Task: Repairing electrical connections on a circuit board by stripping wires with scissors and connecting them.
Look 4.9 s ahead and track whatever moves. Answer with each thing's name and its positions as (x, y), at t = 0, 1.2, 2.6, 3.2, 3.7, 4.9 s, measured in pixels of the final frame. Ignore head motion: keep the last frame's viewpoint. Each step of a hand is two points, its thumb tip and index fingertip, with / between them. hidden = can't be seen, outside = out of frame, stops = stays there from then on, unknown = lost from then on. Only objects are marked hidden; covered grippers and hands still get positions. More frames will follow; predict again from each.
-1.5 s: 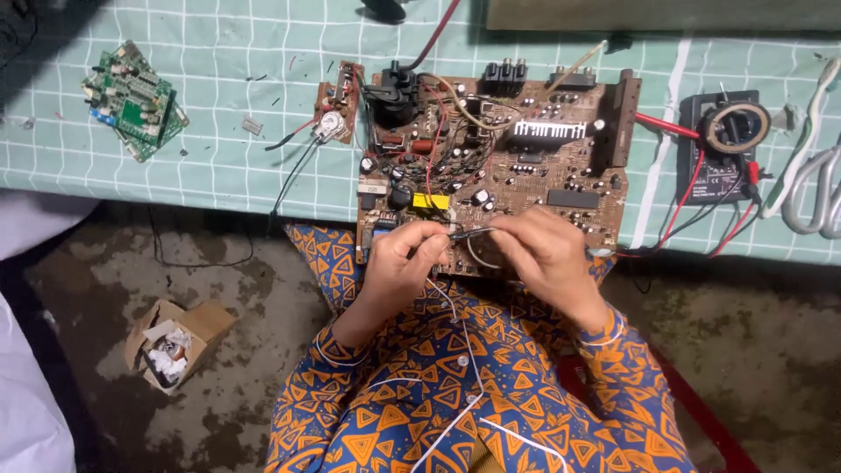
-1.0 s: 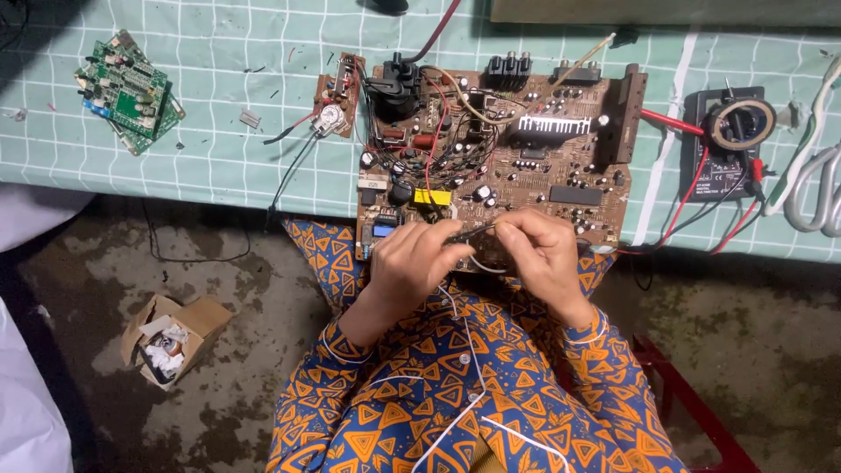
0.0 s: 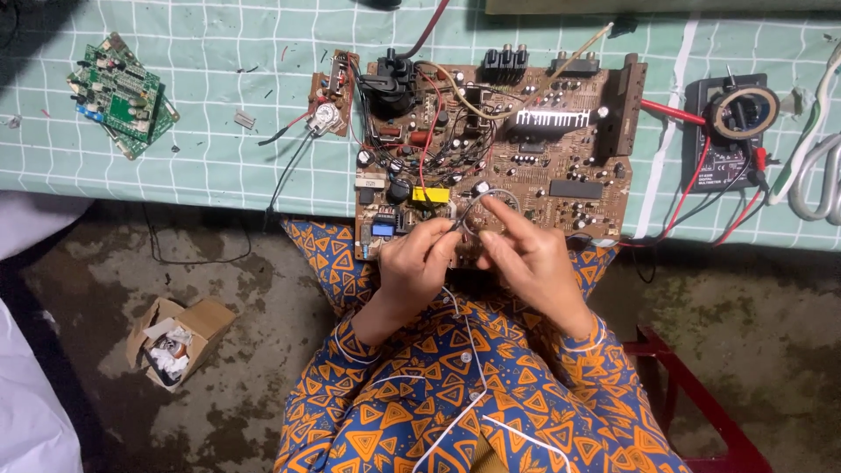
black and grey wire bundle: (464, 215) (466, 231) (472, 229) (469, 239) (473, 240) (456, 228)
left hand: (453, 232)/(450, 229) (468, 235)/(462, 231) (462, 235)/(466, 231) (466, 240)/(469, 240) (467, 243)/(470, 235) (424, 227)/(439, 225)
right hand: (489, 238)/(483, 201) (478, 230)/(467, 219) (478, 229)/(470, 222) (476, 234)/(470, 238) (495, 247)/(488, 233) (491, 232)/(483, 223)

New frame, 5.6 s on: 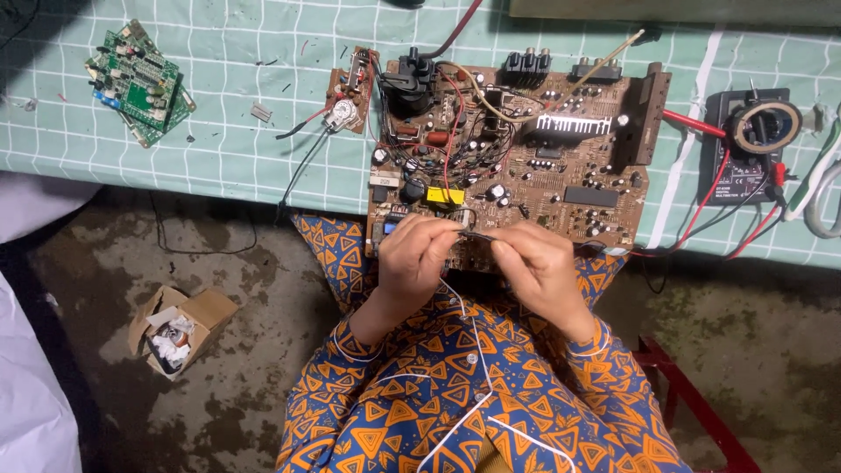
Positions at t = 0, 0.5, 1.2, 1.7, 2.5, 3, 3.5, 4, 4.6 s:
black and grey wire bundle: (473, 234) (473, 236) (454, 221) (450, 224) (453, 215) (456, 214) (459, 216) (460, 218) (465, 225)
left hand: (448, 226)/(460, 225) (488, 259)/(485, 248) (447, 216)/(450, 231) (444, 220)/(458, 217) (447, 228)/(448, 223) (451, 226)/(455, 226) (452, 228)/(455, 229) (449, 228)/(451, 226) (453, 232)/(463, 249)
right hand: (495, 242)/(481, 236) (487, 237)/(487, 228) (458, 233)/(461, 228) (457, 237)/(449, 236) (457, 217)/(452, 212) (463, 218)/(456, 212) (471, 205)/(464, 201) (474, 209)/(469, 205) (486, 202)/(478, 209)

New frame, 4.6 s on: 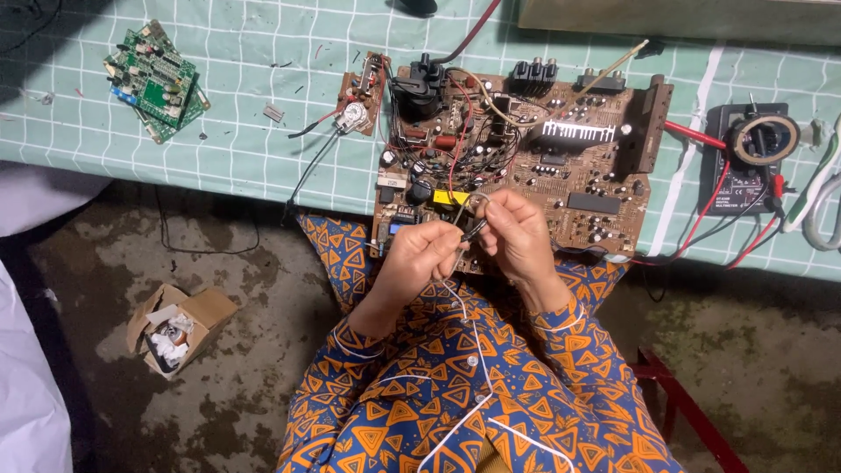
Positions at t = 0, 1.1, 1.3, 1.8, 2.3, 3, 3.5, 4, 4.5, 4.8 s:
black and grey wire bundle: (469, 226) (469, 220) (471, 222) (469, 230) (434, 215) (432, 195) (428, 190) (412, 199) stops
grey-handled scissors: (824, 213) (824, 213) (824, 213) (824, 213) (824, 213) outside (730, 289) (469, 262) (463, 251) (467, 245)
left hand: (457, 232)/(467, 250) (456, 236)/(471, 234) (461, 240)/(475, 238) (463, 232)/(465, 228) (433, 219)/(438, 215) (442, 208)/(445, 196) (430, 201)/(435, 181) (417, 210)/(424, 196) stops
right hand: (490, 204)/(481, 212) (475, 216)/(474, 218) (477, 215)/(470, 218) (467, 238)/(465, 242) (761, 201)/(752, 198) (838, 208)/outside (712, 263)/(704, 283) (460, 339)/(472, 245) (443, 318)/(481, 229) (439, 307)/(484, 221)

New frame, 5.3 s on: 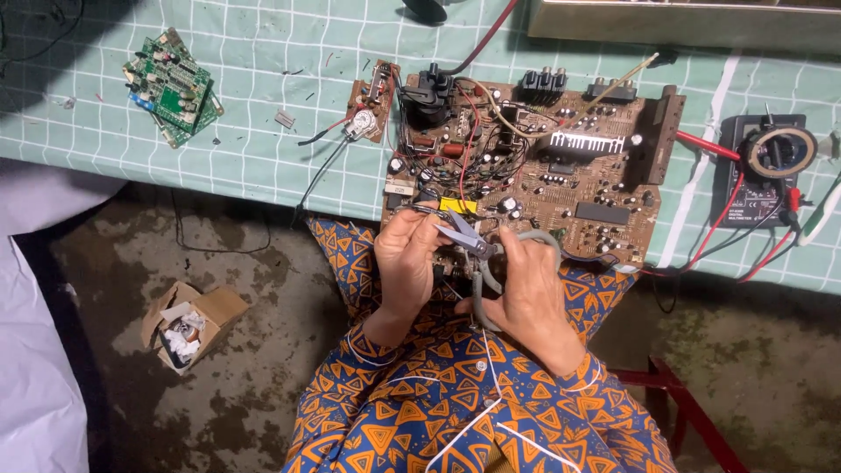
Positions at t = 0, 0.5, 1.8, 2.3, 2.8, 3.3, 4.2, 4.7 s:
black and grey wire bundle: (428, 210) (428, 211) (427, 215) (428, 215) (437, 219) (441, 227) (444, 225) (437, 204)
grey-handled scissors: (485, 250) (483, 249) (479, 251) (480, 251) (497, 257) (510, 271) (524, 268) (504, 263)
left hand: (435, 218)/(440, 206) (431, 222)/(435, 209) (435, 221)/(438, 212) (434, 224)/(437, 216) (439, 225)/(442, 215) (449, 228)/(456, 223) (450, 228)/(455, 224) (446, 209)/(450, 212)
right hand: (453, 306)/(502, 223) (472, 299)/(498, 220) (460, 293)/(493, 229) (473, 285)/(491, 232) (474, 324)/(504, 230) (487, 276)/(505, 246) (503, 268)/(518, 239) (478, 304)/(508, 241)

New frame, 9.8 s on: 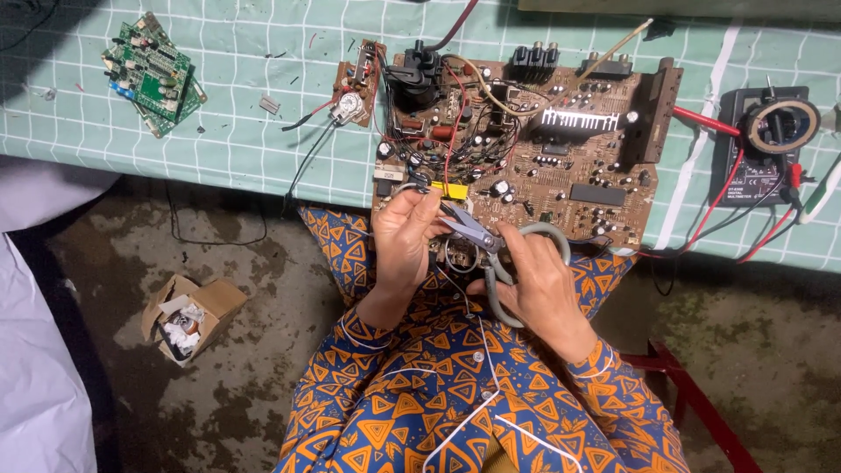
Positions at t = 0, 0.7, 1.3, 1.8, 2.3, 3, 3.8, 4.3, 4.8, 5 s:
left hand: (431, 194)/(437, 205) (436, 196)/(443, 207) (440, 202)/(448, 212) (438, 202)/(450, 213) (437, 204)/(450, 217) (439, 205)/(450, 199) stops
right hand: (468, 286)/(500, 220) (477, 279)/(499, 219) (474, 291)/(504, 216) (474, 291)/(504, 216) (473, 291)/(501, 217) (472, 286)/(500, 221) (471, 289)/(498, 228) (477, 281)/(498, 230) (482, 281)/(494, 227) (478, 303)/(497, 227)

